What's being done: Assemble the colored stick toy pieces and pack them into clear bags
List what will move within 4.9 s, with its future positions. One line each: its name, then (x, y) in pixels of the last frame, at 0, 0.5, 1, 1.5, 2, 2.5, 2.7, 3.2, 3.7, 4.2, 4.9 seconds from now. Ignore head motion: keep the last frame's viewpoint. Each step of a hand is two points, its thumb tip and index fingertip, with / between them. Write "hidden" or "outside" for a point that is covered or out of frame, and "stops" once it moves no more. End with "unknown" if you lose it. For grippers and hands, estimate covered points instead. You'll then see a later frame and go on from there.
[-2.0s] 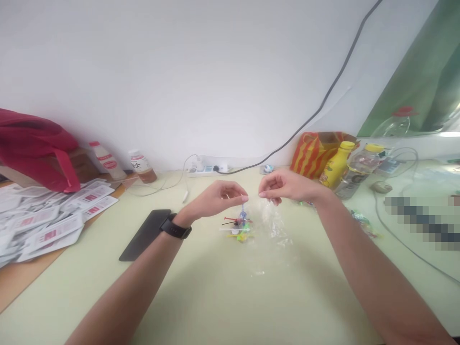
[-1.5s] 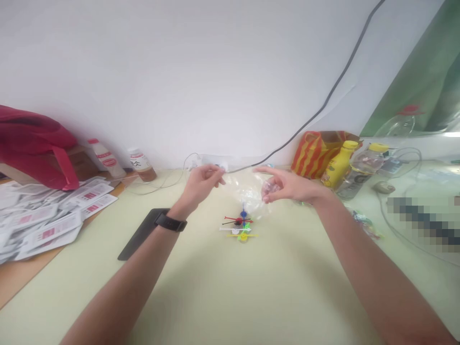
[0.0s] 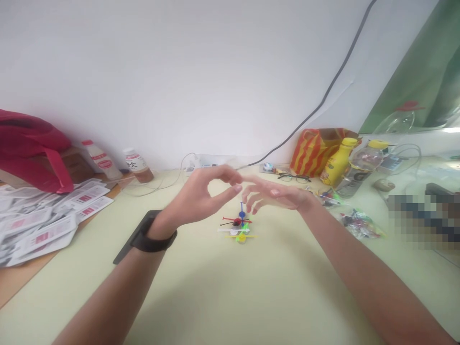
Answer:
clear plastic bag: (255, 195) (249, 207) (252, 207) (242, 204) (221, 234) (235, 208) (227, 197) (214, 189) (212, 191) (221, 193) (232, 192)
yellow stick toy piece: (241, 238) (241, 238) (241, 238) (241, 238) (241, 238) (241, 238) (241, 238) (235, 237) (233, 219) (254, 173) (240, 192)
left hand: (242, 187)/(244, 182) (237, 265)/(270, 221) (245, 245)/(269, 227) (231, 192)/(231, 202) (227, 205)/(235, 206) (230, 233)/(259, 204) (225, 221)/(250, 195) (216, 197)/(228, 188) (218, 203)/(227, 194) (221, 206)/(234, 195) (231, 203)/(243, 189)
right hand: (270, 196)/(237, 181) (265, 231)/(233, 215) (260, 229)/(230, 205) (264, 177)/(244, 171) (256, 218)/(257, 215) (256, 201)/(258, 206) (255, 193)/(256, 189) (234, 240)/(236, 240) (237, 225)/(243, 227) (268, 166)/(269, 171) (252, 185)/(253, 187)

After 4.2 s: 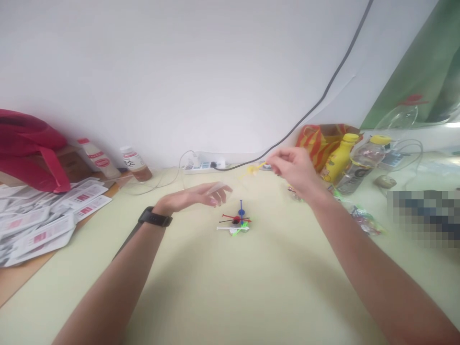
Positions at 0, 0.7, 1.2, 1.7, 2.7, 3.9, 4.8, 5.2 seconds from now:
clear plastic bag: (219, 191) (230, 190) (234, 193) (234, 194) (217, 189) (233, 192) (213, 176) (223, 175)
yellow stick toy piece: (253, 170) (239, 190) (236, 195) (228, 204) (213, 204) (231, 208) (210, 191) (215, 185)
blue stick toy piece: (241, 212) (241, 212) (241, 212) (241, 212) (261, 176) (239, 198) (212, 182) (211, 177)
red stick toy piece: (236, 218) (236, 218) (236, 218) (236, 218) (236, 218) (236, 218) (236, 218) (240, 206)
left hand: (219, 204)/(232, 193) (229, 201)/(242, 187) (231, 204)/(243, 190) (231, 207)/(240, 192) (219, 198)/(230, 189) (235, 201)/(247, 188) (215, 177)/(221, 180) (218, 177)/(218, 179)
right hand: (267, 163)/(268, 168) (251, 182)/(252, 184) (252, 190)/(257, 195) (252, 187)/(256, 193) (267, 173)/(265, 175) (248, 177)/(251, 184) (246, 198)/(236, 203) (244, 205)/(242, 209)

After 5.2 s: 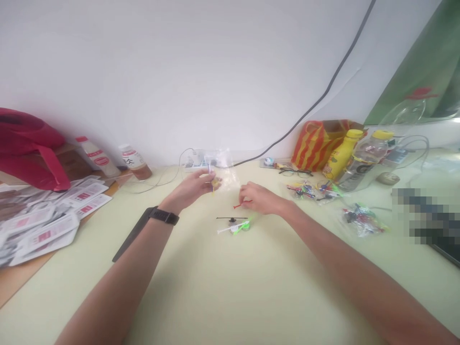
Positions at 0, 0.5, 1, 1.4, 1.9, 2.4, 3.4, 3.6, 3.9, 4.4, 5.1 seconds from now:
clear plastic bag: (223, 172) (228, 173) (238, 182) (242, 181) (246, 181) (252, 185) (251, 182) (251, 180) (250, 177) (248, 183) (250, 165)
yellow stick toy piece: (215, 183) (218, 185) (224, 185) (228, 185) (234, 185) (242, 187) (241, 185) (242, 182) (242, 191) (243, 194) (241, 179)
blue stick toy piece: (211, 174) (216, 178) (226, 185) (226, 185) (231, 184) (239, 187) (239, 184) (239, 181) (240, 184) (242, 187) (242, 170)
red stick toy piece: (241, 204) (243, 199) (268, 167) (276, 162) (274, 150) (265, 148) (257, 194) (256, 193) (251, 195) (249, 199) (247, 189)
left hand: (219, 174)/(219, 177) (223, 179)/(225, 180) (235, 191)/(234, 187) (236, 193)/(233, 190) (242, 189)/(242, 186) (249, 199)/(248, 194) (250, 192)/(250, 185) (248, 187)/(250, 181) (247, 192)/(247, 171) (246, 202)/(248, 175) (244, 201)/(247, 173)
right hand: (245, 203)/(243, 207) (244, 205)/(245, 204) (269, 166)/(265, 173) (272, 152)/(274, 163) (274, 136)/(276, 151) (270, 150)/(272, 153) (258, 164)/(256, 167) (259, 173)/(261, 177) (258, 169)/(260, 175) (254, 176)/(253, 180) (256, 164)/(252, 167)

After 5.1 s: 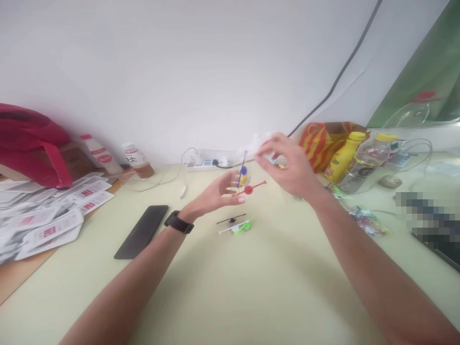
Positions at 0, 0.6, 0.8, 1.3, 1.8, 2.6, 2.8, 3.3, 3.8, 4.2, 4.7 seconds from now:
clear plastic bag: (252, 166) (243, 173) (244, 172) (231, 179) (229, 178) (237, 186) (238, 187) (236, 191) stops
yellow stick toy piece: (243, 179) (238, 192) (238, 191) (230, 194) (229, 194) (233, 202) stops
blue stick toy piece: (244, 171) (248, 192) (248, 191) (237, 190) (235, 192) (241, 202) (241, 201) (240, 201) stops
red stick toy piece: (249, 190) (246, 197) (246, 196) (240, 197) (235, 198) (241, 206) (242, 206) hidden hidden hidden hidden
black stick toy piece: (232, 219) (232, 219) (232, 219) (232, 219) (239, 203) (251, 172) (246, 175) (242, 183) (242, 185) (248, 175) (236, 189)
left hand: (246, 201)/(248, 173) (251, 203)/(252, 196) (251, 203)/(252, 197) (238, 202)/(238, 193) (238, 199)/(237, 192) (244, 206)/(241, 200) (245, 207)/(242, 200) (243, 205)/(240, 197) (240, 203)/(238, 197) (239, 203)/(236, 196) (240, 203)/(237, 200)
right hand: (258, 165)/(254, 168) (255, 172)/(252, 169) (255, 177)/(256, 179) (233, 214)/(234, 216) (233, 223)/(233, 225) (256, 166)/(249, 164) (253, 168)/(247, 168) (253, 169)/(248, 173) (254, 173)/(248, 169) (264, 165)/(256, 162) (243, 178)/(240, 176)

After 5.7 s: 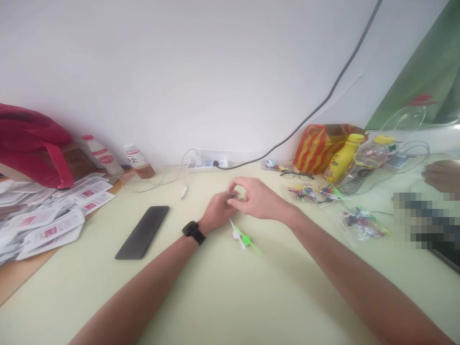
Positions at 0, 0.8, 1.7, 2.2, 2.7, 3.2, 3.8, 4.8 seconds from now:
clear plastic bag: (233, 194) (233, 192) (236, 191) (233, 187) (232, 194) (237, 197) (235, 197) (243, 203)
yellow stick toy piece: hidden (232, 202) (238, 200) (233, 193) (234, 198) (235, 205) (230, 210) (236, 212)
blue stick toy piece: hidden hidden (244, 200) (238, 194) (240, 200) (241, 206) (238, 207) (245, 212)
red stick toy piece: hidden hidden (242, 204) (238, 199) (239, 204) (241, 210) (236, 211) (243, 216)
black stick toy piece: (234, 194) (234, 192) (229, 201) (225, 195) (226, 200) (228, 204) (226, 205) (235, 206)
green stick toy piece: (246, 240) (246, 240) (246, 240) (250, 244) (240, 210) (240, 170) (242, 181) (246, 179)
white stick toy piece: (236, 234) (236, 234) (236, 234) (235, 231) (234, 199) (242, 166) (239, 175) (241, 172)
left hand: (236, 206)/(239, 203) (238, 204)/(238, 202) (245, 206)/(242, 200) (239, 198)/(238, 196) (241, 204)/(240, 203) (246, 211)/(244, 205) (235, 185)/(237, 181) (238, 193)/(242, 194)
right hand: (234, 200)/(231, 197) (235, 194)/(228, 188) (247, 187)/(243, 185) (238, 238)/(247, 234) (241, 208)/(236, 204) (242, 172)/(241, 170) (246, 177)/(239, 176) (250, 176)/(242, 175)

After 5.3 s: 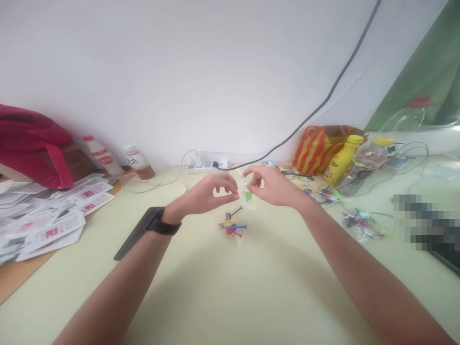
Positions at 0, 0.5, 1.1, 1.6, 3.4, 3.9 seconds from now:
clear plastic bag: (237, 215) (242, 215) (240, 199) (245, 199) (254, 243) (257, 245)
yellow stick toy piece: (228, 223) (233, 226) (231, 212) (236, 210) (244, 251) (248, 257)
blue stick toy piece: (234, 227) (242, 228) (240, 213) (244, 210) (253, 254) (258, 257)
red stick toy piece: (230, 231) (239, 233) (237, 217) (243, 214) (249, 259) (255, 264)
black stick toy piece: (229, 217) (232, 220) (229, 206) (235, 205) (244, 242) (246, 247)
green stick toy piece: (248, 196) (248, 199) (249, 209) (252, 205) (258, 249) (263, 250)
white stick toy piece: (244, 184) (242, 188) (253, 172) (252, 177) (261, 234) (261, 237)
left hand: (240, 198)/(240, 201) (240, 199)/(240, 202) (242, 193)/(244, 196) (245, 194)/(251, 197) unknown
right hand: (250, 188)/(242, 181) (251, 191)/(243, 187) (253, 177)/(253, 175) (248, 174)/(253, 183) (270, 229)/(272, 209) (274, 221)/(277, 226)

